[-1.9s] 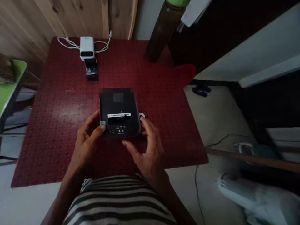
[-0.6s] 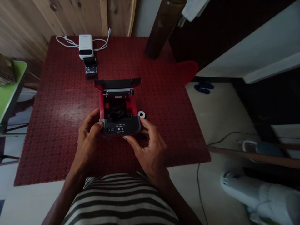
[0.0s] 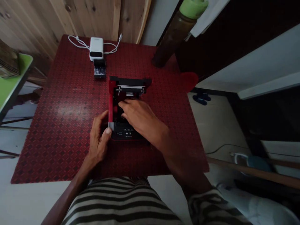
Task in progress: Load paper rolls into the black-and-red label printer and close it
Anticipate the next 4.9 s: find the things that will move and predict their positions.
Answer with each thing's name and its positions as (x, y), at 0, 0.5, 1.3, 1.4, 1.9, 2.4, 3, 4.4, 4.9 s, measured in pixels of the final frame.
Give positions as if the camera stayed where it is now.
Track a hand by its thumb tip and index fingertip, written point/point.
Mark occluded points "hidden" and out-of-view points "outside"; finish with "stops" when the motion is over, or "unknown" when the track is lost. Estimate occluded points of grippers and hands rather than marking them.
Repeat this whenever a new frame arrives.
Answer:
black paper roll with white core: (125, 110) (124, 107) (170, 91) (162, 96) (151, 98) stops
black paper roll with white core: (150, 122) (150, 122) (150, 122) (150, 122) (150, 122) (154, 120) (125, 110) (125, 115) hidden
left hand: (110, 126)/(111, 111) (111, 125)/(111, 111) (109, 125)/(108, 111) (110, 125)/(110, 111) (110, 124)/(111, 112) (109, 126)/(110, 111) (109, 126)/(110, 111) (104, 106)/(103, 96) (115, 97)/(106, 93)
right hand: (125, 109)/(118, 111) (124, 107)/(118, 105) (163, 92)/(170, 89) (155, 95)/(161, 93) (150, 107)/(155, 100) (150, 125)/(147, 117) (132, 112)/(123, 112) (130, 114)/(124, 122) (135, 128)/(126, 129)

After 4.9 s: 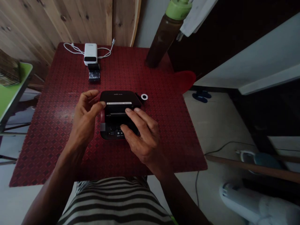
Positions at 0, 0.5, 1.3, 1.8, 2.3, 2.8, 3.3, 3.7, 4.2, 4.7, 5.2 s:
black paper roll with white core: (144, 99) (144, 99) (144, 99) (144, 99) (144, 99) (144, 99) (144, 99) (144, 99) (144, 99) (144, 99) (136, 111)
black paper roll with white core: hidden hidden hidden hidden (118, 115) (116, 112) (128, 110) (149, 131) (143, 132) stops
left hand: (105, 98)/(97, 96) (108, 117)/(107, 106) (105, 124)/(103, 113) (105, 125)/(103, 113) (104, 124)/(104, 114) (103, 130)/(103, 114) stops
right hand: (126, 128)/(117, 129) (127, 126)/(116, 128) (125, 139)/(140, 118) (124, 137)/(132, 124) (133, 133)/(137, 117) (117, 111)/(112, 115) (128, 113)/(125, 109) (144, 134)/(145, 127) (155, 138)/(146, 125) (137, 101)/(141, 98) (138, 119)/(132, 110)

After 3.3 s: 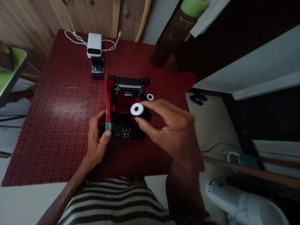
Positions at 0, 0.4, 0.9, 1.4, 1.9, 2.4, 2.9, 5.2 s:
black paper roll with white core: (150, 97) (150, 97) (150, 97) (150, 98) (148, 113) (122, 110) (122, 111) hidden
black paper roll with white core: (140, 111) (155, 133) (149, 134) stops
left hand: (108, 129)/(107, 112) (108, 128)/(108, 112) (108, 129)/(107, 112) (109, 129)/(108, 112) (108, 129)/(108, 112) (108, 129)/(108, 112) (108, 129)/(107, 112) (106, 121)/(109, 112)
right hand: (137, 114)/(134, 109) (149, 135)/(149, 128) (158, 139)/(151, 125) (141, 100)/(146, 97) (148, 121)/(142, 111) (130, 111)/(121, 111) (130, 108)/(116, 110) (129, 138)/(142, 117)

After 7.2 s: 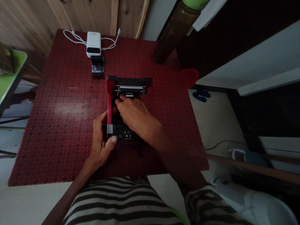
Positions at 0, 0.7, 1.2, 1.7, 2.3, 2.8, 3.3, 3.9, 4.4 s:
black paper roll with white core: (121, 111) (167, 89) (150, 97) stops
black paper roll with white core: (152, 133) (152, 133) (152, 133) (151, 133) (134, 113) (123, 109) (123, 112) (123, 114) (125, 116)
left hand: (114, 137)/(109, 112) (114, 135)/(108, 112) (114, 135)/(109, 112) (115, 135)/(109, 112) (113, 136)/(108, 112) (115, 136)/(110, 112) (114, 136)/(110, 111) (113, 135)/(108, 113) (94, 71)/(105, 79)
right hand: (125, 107)/(116, 107) (158, 91)/(165, 87) (142, 101)/(149, 95) (146, 138)/(147, 128) (140, 116)/(129, 111) (128, 111)/(119, 107) (128, 110)/(116, 113) (126, 117)/(129, 128) (132, 123)/(124, 130)

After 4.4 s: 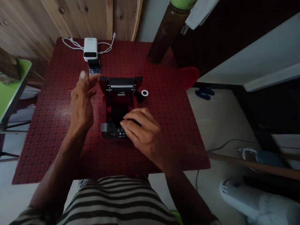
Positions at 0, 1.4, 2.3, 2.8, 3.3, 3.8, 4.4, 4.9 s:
black paper roll with white core: (118, 114) (118, 114) (118, 114) (118, 114) (117, 110) (162, 115) (145, 126) (145, 126)
left hand: (85, 73)/(98, 81) (105, 124)/(103, 112) (105, 123)/(105, 111) (106, 132)/(103, 111) stops
right hand: (124, 121)/(117, 128) (130, 140)/(142, 118) (123, 137)/(133, 123) (129, 114)/(120, 115) (117, 112)/(113, 112) (154, 119)/(157, 111) (151, 133)/(144, 120) (137, 99)/(141, 93)

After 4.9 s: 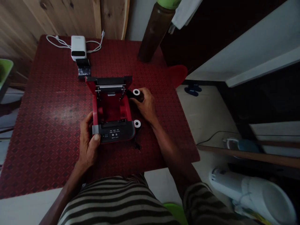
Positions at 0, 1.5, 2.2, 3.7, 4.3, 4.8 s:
black paper roll with white core: (136, 95) (110, 112) stops
left hand: (98, 133)/(95, 112) (98, 133)/(95, 112) (81, 89)/(86, 85) (98, 127)/(95, 113) stops
right hand: (129, 98)/(133, 93) (117, 109)/(105, 111) (112, 116)/(109, 124) (134, 128)/(129, 117) (122, 139)/(130, 122) (122, 137)/(129, 122)

